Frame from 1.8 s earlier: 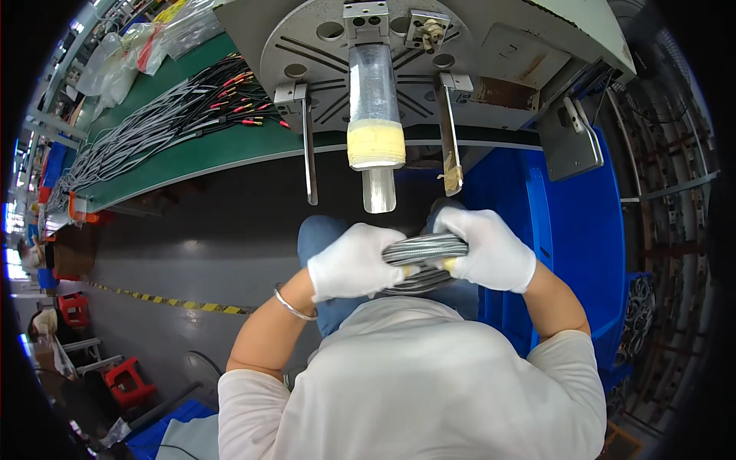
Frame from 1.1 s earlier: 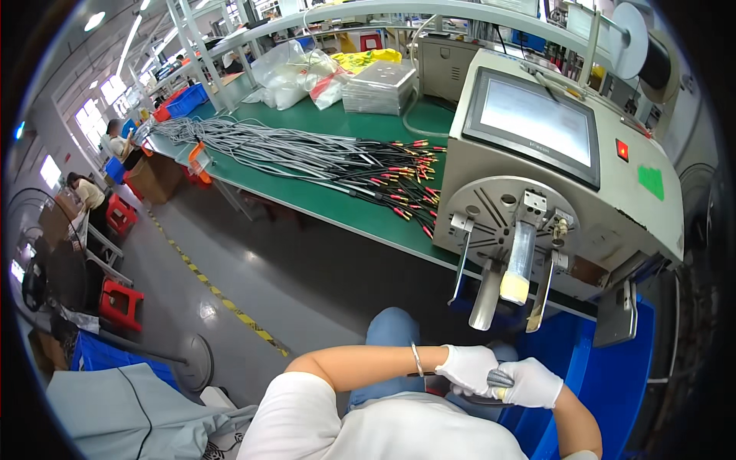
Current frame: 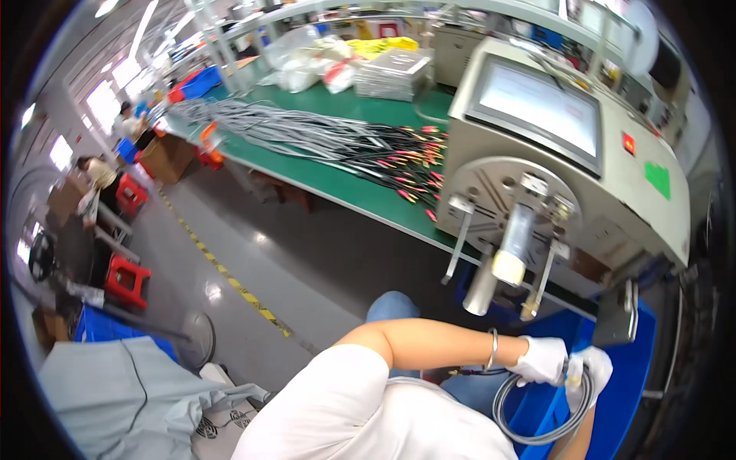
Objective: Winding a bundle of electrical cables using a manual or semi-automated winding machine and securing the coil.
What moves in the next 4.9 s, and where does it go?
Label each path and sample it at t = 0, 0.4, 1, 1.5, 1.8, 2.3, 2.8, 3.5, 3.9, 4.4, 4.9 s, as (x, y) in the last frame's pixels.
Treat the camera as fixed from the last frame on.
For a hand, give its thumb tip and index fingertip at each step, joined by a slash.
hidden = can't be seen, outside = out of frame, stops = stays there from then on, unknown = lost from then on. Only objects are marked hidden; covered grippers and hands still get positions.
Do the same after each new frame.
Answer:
grey braided cable with red and black plugs: (541, 402) (620, 417) (636, 331) (636, 286) (643, 284) (574, 384) (542, 368) (525, 363) (532, 358) (523, 357) (520, 373)
left hand: (558, 385)/(544, 386) (622, 347)/(613, 364) (628, 296)/(630, 290) (628, 280)/(631, 262) (627, 278)/(630, 262) (565, 360)/(573, 353) (529, 382)/(530, 370) (500, 368)/(511, 352) (516, 371)/(511, 364) (508, 370)/(508, 361) (494, 392)/(496, 379)
right hand: (567, 365)/(574, 366) (657, 352)/(649, 360) (648, 291)/(642, 298) (636, 276)/(638, 270) (641, 281)/(642, 275) (593, 363)/(598, 349) (542, 385)/(548, 369) (542, 363)/(544, 355) (543, 352)/(550, 354) (526, 340)/(542, 352) (540, 338)/(548, 359)

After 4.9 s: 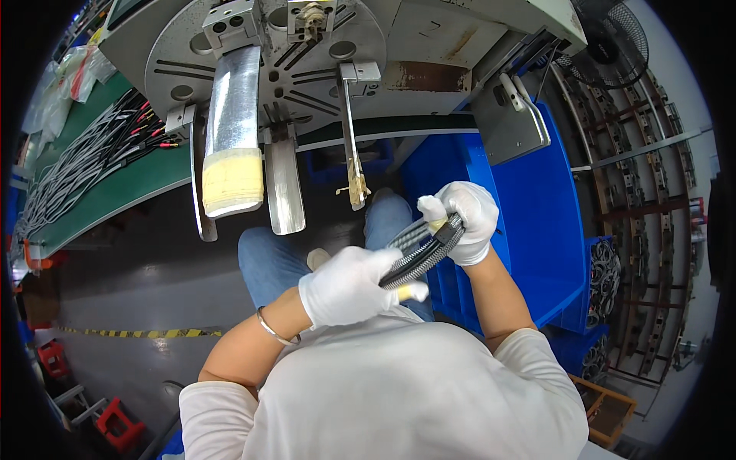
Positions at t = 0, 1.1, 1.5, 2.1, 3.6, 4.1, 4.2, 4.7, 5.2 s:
grey braided cable with red and black plugs: (422, 251) (397, 229) (397, 228) (403, 248) (381, 241) (403, 228) (405, 240) (546, 245) (534, 202)
left hand: (406, 289)/(397, 273) (391, 256)/(375, 257) (406, 252)/(387, 244) (401, 258)/(387, 258) (378, 253)/(360, 252) (401, 251)/(389, 260) (411, 252)/(397, 258) (465, 309)/(488, 263) (511, 228)/(498, 212)
right hand: (419, 196)/(448, 215) (417, 214)/(422, 203) (402, 213)/(417, 203) (402, 238)/(409, 234) (380, 223)/(405, 222) (410, 209)/(424, 204) (414, 225)/(411, 213) (563, 234)/(570, 208) (557, 195)/(553, 198)

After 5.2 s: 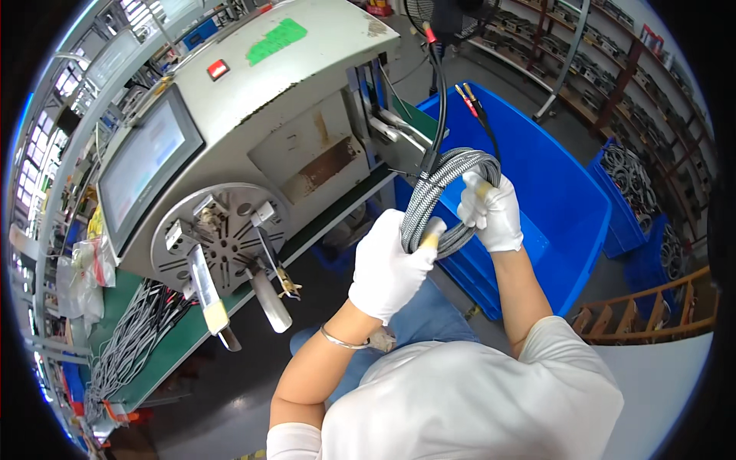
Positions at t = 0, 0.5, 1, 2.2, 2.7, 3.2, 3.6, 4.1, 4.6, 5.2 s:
grey braided cable with red and black plugs: (451, 200) (426, 173) (400, 89) (385, 97) (458, 201) (491, 240) (513, 222) (505, 228) (494, 237) (494, 237)
left hand: (441, 237)/(422, 233) (426, 203)/(418, 207) (399, 120)/(402, 140) (371, 113)/(359, 111) (426, 224)/(418, 199) (387, 312)/(376, 301) (171, 345)/(158, 341) (142, 328)/(143, 329) (153, 297)/(136, 273) (227, 291)/(231, 273)
right hand: (472, 175)/(471, 181) (452, 145)/(449, 151) (427, 91)/(426, 112) (389, 83)/(386, 86) (493, 169)/(481, 152) (507, 208)/(507, 222) (499, 183)/(499, 188) (492, 210)/(487, 215) (455, 197)/(452, 200) (430, 178)/(423, 184)

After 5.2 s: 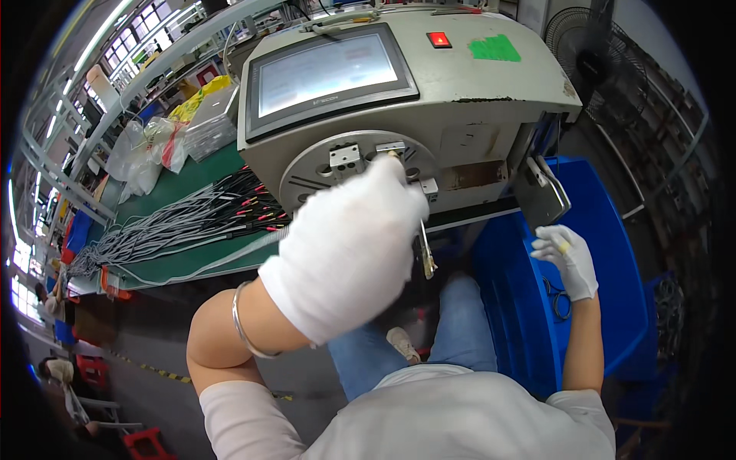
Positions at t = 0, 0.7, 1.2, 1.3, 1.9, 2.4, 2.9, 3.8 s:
grey braided cable with red and black plugs: (259, 245) (237, 249) (310, 217) (307, 224) (328, 228) (354, 210) (387, 221) (375, 240)
left hand: (386, 236)/(406, 222) (364, 182)/(376, 166) (271, 260)/(273, 249) (269, 270)/(272, 260) (272, 287)/(275, 280) (261, 286)/(266, 280) (280, 302)/(285, 299) (295, 288)/(305, 284)
right hand: (552, 230)/(542, 232) (403, 188)/(417, 178) (411, 182)/(421, 174) (409, 179)/(418, 171) (470, 187)/(468, 184) (531, 190)/(527, 193) (535, 192)/(528, 194) (500, 193)/(494, 191)

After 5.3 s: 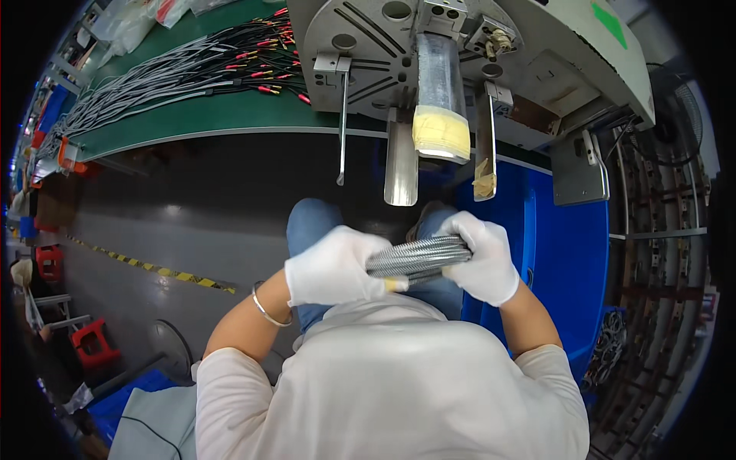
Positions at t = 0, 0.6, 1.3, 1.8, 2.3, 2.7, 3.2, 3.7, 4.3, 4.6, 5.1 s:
grey braided cable with red and black plugs: (419, 258) (427, 245) (521, 290) (605, 295) (599, 144) (585, 142) (587, 252) (527, 232) (477, 241) (459, 237) (462, 237)
left hand: (400, 284)/(385, 271) (414, 245)/(408, 237) (518, 262)/(505, 268) (564, 236)/(578, 182) (589, 136)/(585, 117) (577, 131)/(573, 109) (541, 192)/(556, 174) (507, 247)/(507, 217) (467, 260)/(457, 239) (452, 255)/(434, 246) (465, 273)/(440, 276)
right hand: (431, 262)/(440, 236) (425, 239)/(433, 236) (518, 254)/(532, 220) (627, 225)/(617, 229) (591, 139)/(593, 136) (573, 127)/(574, 123) (611, 199)/(619, 181) (545, 247)/(543, 227) (481, 246)/(488, 228) (480, 254)/(479, 236) (470, 228)/(472, 213)

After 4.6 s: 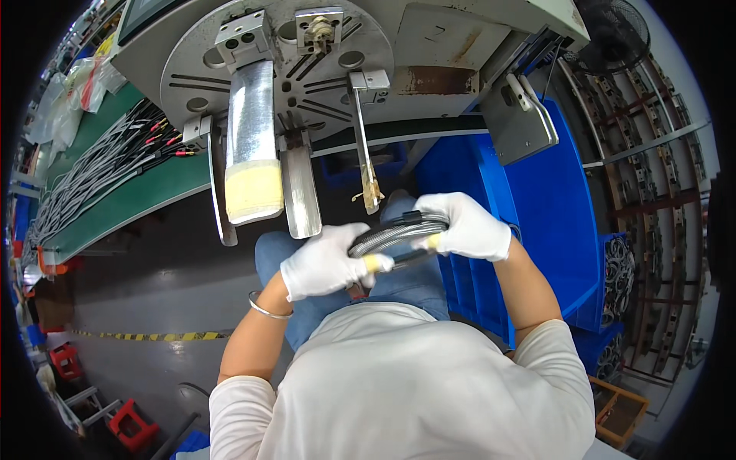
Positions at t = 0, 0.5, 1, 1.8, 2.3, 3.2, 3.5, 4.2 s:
grey braided cable with red and black plugs: (398, 239) (401, 238) (389, 242) (391, 258) (389, 266) (409, 237) (473, 251) (549, 72)
left hand: (393, 261)/(377, 255) (411, 276)/(388, 286) (390, 242)/(376, 247) (378, 262)/(372, 251) (387, 288)/(363, 270) (414, 250)/(403, 258) (483, 284)/(470, 247) (533, 89)/(526, 91)
right hand: (427, 249)/(420, 231) (411, 223)/(407, 209) (400, 239)/(390, 212) (401, 267)/(406, 258) (401, 296)/(401, 284) (421, 216)/(410, 193) (485, 245)/(462, 229) (592, 93)/(581, 84)

